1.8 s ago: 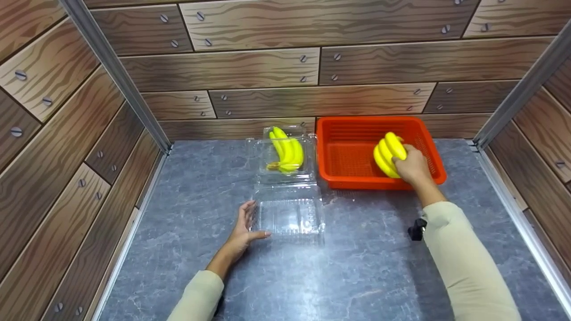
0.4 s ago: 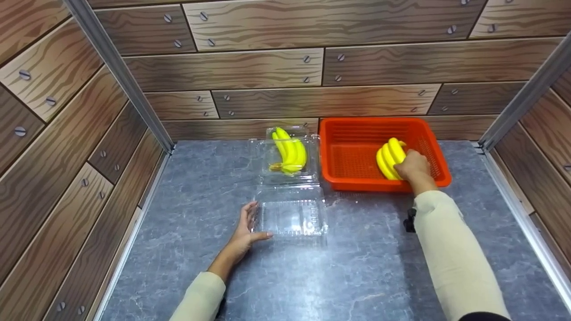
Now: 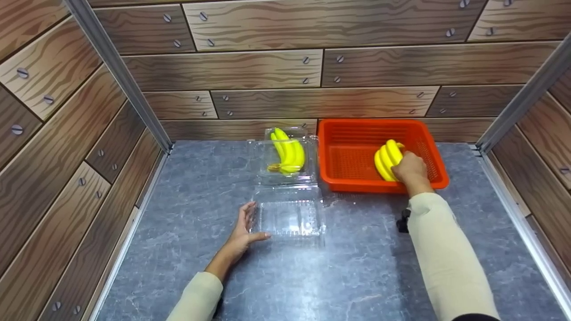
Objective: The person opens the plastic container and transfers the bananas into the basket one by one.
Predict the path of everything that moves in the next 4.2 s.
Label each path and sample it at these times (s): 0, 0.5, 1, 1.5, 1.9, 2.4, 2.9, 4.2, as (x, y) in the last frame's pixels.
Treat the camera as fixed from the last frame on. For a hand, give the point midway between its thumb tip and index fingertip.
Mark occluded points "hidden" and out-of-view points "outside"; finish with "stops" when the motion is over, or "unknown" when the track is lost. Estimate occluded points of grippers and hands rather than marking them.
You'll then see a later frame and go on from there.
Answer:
right hand: (404, 169) (403, 168) (403, 168) (403, 169) (403, 169) (403, 169) (400, 154) (323, 197)

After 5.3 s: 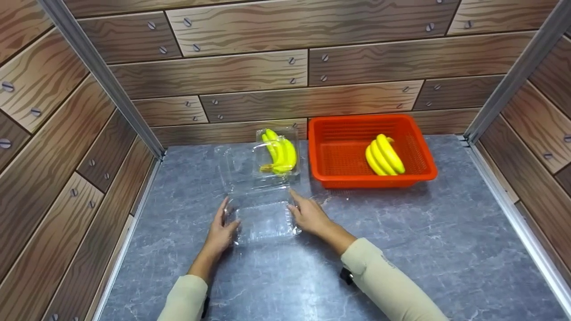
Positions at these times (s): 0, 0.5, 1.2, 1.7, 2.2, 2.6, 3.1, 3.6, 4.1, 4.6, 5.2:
clear plastic clamshell container: (260, 201) (244, 201) (228, 195) (224, 193) (222, 189) (221, 182) (214, 178) (210, 179) stops
left hand: (243, 212) (226, 213) (208, 211) (200, 209) (194, 206) (195, 207) (189, 206) (180, 208) (174, 205) (203, 198) (252, 194)
right hand: (297, 200) (282, 201) (266, 203) (253, 211) (253, 208) (250, 202) (247, 198) (244, 204) (257, 206) (288, 200) (323, 192)

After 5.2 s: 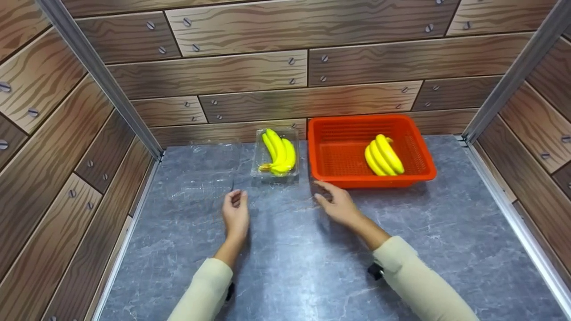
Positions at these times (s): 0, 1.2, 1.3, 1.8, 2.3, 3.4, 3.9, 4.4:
clear plastic clamshell container: (277, 154) (277, 155) (276, 156) (276, 165) (279, 176) (284, 181) (283, 187) (284, 192)
yellow banana bunch: (280, 152) (279, 153) (279, 154) (279, 164) (281, 174) (285, 179) (283, 184) (284, 189)
left hand: (252, 195) (267, 171) (268, 172) (274, 184) (281, 197) (274, 162) (270, 171) (269, 178)
right hand: (323, 192) (332, 200) (328, 199) (312, 190) (310, 182) (306, 184) (311, 187) (312, 192)

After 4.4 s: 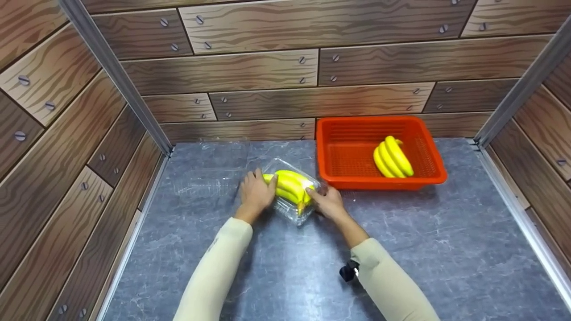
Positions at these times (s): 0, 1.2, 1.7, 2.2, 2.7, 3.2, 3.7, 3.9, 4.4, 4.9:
clear plastic clamshell container: (291, 191) (301, 210) (306, 213) (305, 215) (305, 214) (305, 214) (309, 215) stops
yellow banana bunch: (291, 188) (302, 206) (307, 210) (305, 212) (305, 212) (305, 212) stops
left hand: (276, 177) (284, 203) (288, 206) (290, 215) (286, 217) (287, 220) stops
right hand: (319, 192) (334, 206) (339, 206) (339, 206) (339, 206) (341, 202) (351, 202) (352, 207) (334, 223) (333, 226)

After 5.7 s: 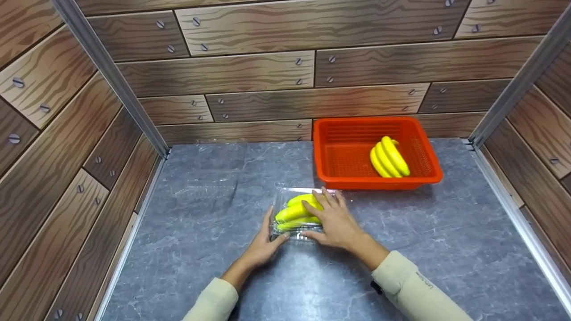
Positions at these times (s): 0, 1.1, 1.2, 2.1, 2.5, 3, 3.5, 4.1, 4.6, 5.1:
clear plastic clamshell container: (308, 214) (307, 212) (307, 213) (309, 212) (309, 213) (310, 212) (310, 212) (307, 211) (294, 205) (289, 199)
yellow banana bunch: (304, 211) (304, 211) (303, 212) (307, 211) (309, 212) (309, 212) (309, 212) (306, 214) (296, 220) (291, 219)
left hand: (289, 221) (288, 222) (288, 222) (289, 222) (289, 222) (288, 221) (288, 222) (284, 222) (278, 229) (274, 230)
right hand: (309, 220) (311, 213) (311, 212) (322, 216) (334, 217) (335, 214) (334, 206) (331, 197) (327, 177) (321, 160)

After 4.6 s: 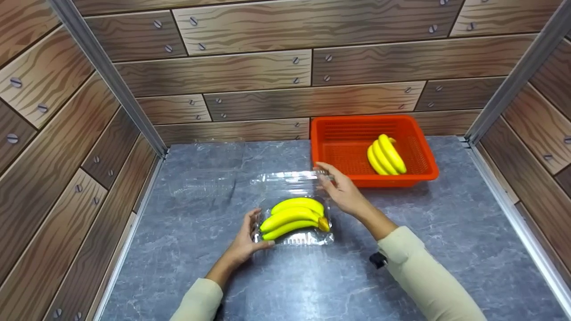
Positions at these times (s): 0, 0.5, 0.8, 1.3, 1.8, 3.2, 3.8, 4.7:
clear plastic clamshell container: (293, 203) (287, 197) (286, 196) (282, 191) stops
yellow banana bunch: (294, 218) (290, 217) (288, 216) (285, 212) (285, 211) (283, 207) (278, 207) (276, 209)
right hand: (325, 175) (319, 158) (318, 157) (315, 161) (318, 165) (299, 210) (293, 208) (291, 210)

